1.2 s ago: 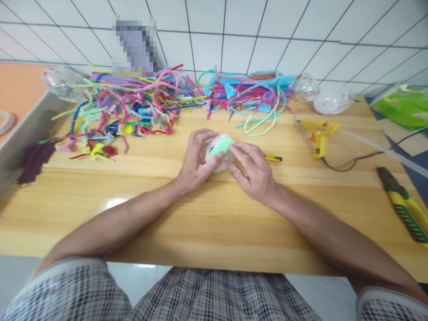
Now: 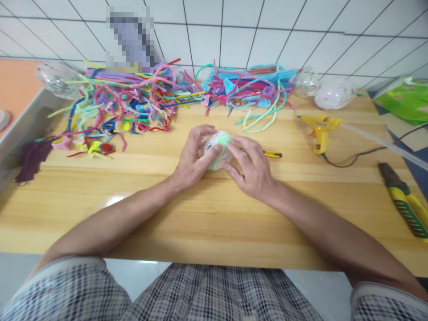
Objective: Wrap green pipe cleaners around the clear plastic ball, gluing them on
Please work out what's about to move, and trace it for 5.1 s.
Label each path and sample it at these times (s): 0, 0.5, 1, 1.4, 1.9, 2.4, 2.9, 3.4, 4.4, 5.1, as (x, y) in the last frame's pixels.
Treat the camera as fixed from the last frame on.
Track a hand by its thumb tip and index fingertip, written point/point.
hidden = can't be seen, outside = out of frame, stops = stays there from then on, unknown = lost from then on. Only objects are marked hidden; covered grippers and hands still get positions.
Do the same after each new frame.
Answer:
left hand: (219, 148)/(215, 133) (216, 144)/(215, 134) (223, 151)/(218, 132) (222, 153)/(219, 129) (222, 154)/(218, 132) (224, 155)/(222, 132) (225, 156)/(224, 134) (222, 155)/(224, 133) stops

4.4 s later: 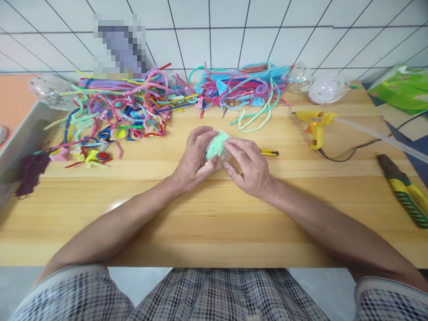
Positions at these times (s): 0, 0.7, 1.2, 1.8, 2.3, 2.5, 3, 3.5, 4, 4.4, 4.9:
yellow hot glue gun: (316, 123) (316, 123) (316, 123) (316, 123) (316, 123) (316, 123) (316, 123) (316, 123) (316, 123) (316, 123) (293, 138)
left hand: (218, 157)/(219, 133) (216, 157)/(218, 133) (217, 160)/(222, 132) (218, 166)/(222, 136) (217, 165)/(227, 148) (217, 165)/(225, 149) (211, 164)/(221, 144) (212, 159)/(219, 142) stops
right hand: (224, 164)/(220, 142) (224, 165)/(216, 143) (226, 160)/(219, 141) (228, 166)/(218, 152) (229, 165)/(215, 155) (229, 165)/(217, 154) (225, 166)/(217, 150) (223, 167)/(215, 149) (241, 157)/(227, 158) (289, 151)/(293, 147) unknown

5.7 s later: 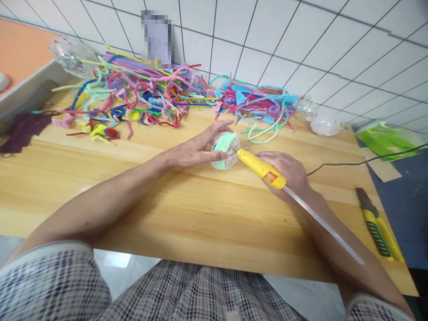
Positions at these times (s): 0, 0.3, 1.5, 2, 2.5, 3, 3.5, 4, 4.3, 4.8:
left hand: (226, 159)/(236, 123) (227, 157)/(234, 133) (224, 159)/(238, 139) (225, 159)/(238, 140) (225, 160)/(238, 140) (225, 159)/(237, 139) (222, 162)/(235, 139) (220, 164)/(233, 138) stops
right hand: (258, 169)/(250, 160) (258, 170)/(250, 160) (255, 173)/(247, 166) (255, 171)/(248, 166) (254, 173)/(248, 167) (254, 173)/(248, 167) (253, 172)/(249, 168) (254, 172)/(252, 169) (254, 172)/(254, 171) (257, 169)/(258, 170)

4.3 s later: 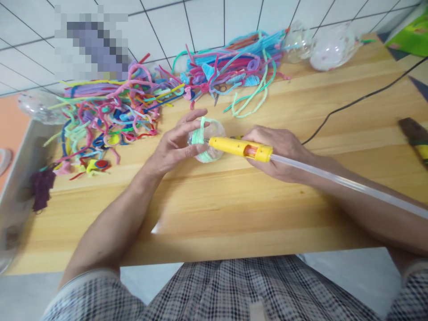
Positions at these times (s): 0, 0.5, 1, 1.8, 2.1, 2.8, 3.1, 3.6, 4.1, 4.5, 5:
yellow hot glue gun: (241, 149) (245, 141) (246, 135) (247, 137) (246, 137) (249, 135) (246, 135) (246, 136) (247, 133) (317, 76) (315, 85)
left hand: (204, 157)/(203, 124) (202, 155)/(203, 125) (200, 155)/(202, 125) (202, 156)/(204, 126) (202, 155)/(204, 125) (201, 156)/(203, 124) (201, 155)/(204, 124) (203, 153)/(205, 125) (205, 152)/(207, 123) (212, 152)/(206, 119) (215, 153)/(211, 123)
right hand: (244, 154)/(244, 152) (245, 149)/(247, 150) (239, 148)/(238, 147) (241, 150)/(240, 149) (240, 149)/(240, 148) (240, 148)/(239, 147) (240, 148)/(240, 147) (238, 149)/(241, 148) (243, 146)/(243, 145) (302, 96)/(302, 103) unknown

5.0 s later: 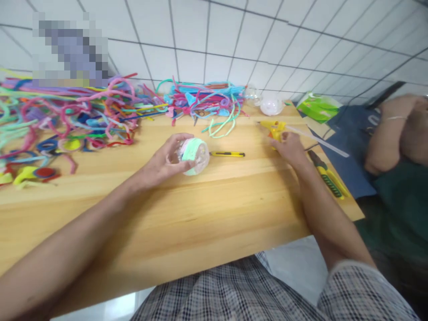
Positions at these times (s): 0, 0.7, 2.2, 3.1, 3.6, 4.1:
yellow hot glue gun: (265, 124) (267, 133) stops

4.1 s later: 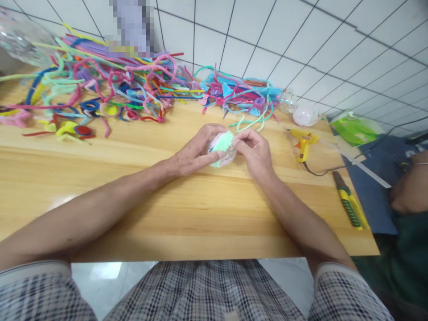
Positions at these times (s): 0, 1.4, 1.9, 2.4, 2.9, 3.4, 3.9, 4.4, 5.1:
left hand: (223, 157)/(228, 133) (228, 154)/(222, 138) (228, 154)/(222, 139) (221, 138)/(219, 136) (223, 136)/(220, 141) (224, 141)/(221, 142) (224, 139)/(222, 144) (226, 145)/(226, 142) (227, 151)/(228, 133)
right hand: (231, 142)/(235, 142) (227, 144)/(234, 143) (225, 144)/(233, 142) (226, 142)/(223, 134) (230, 141)/(230, 132) stops

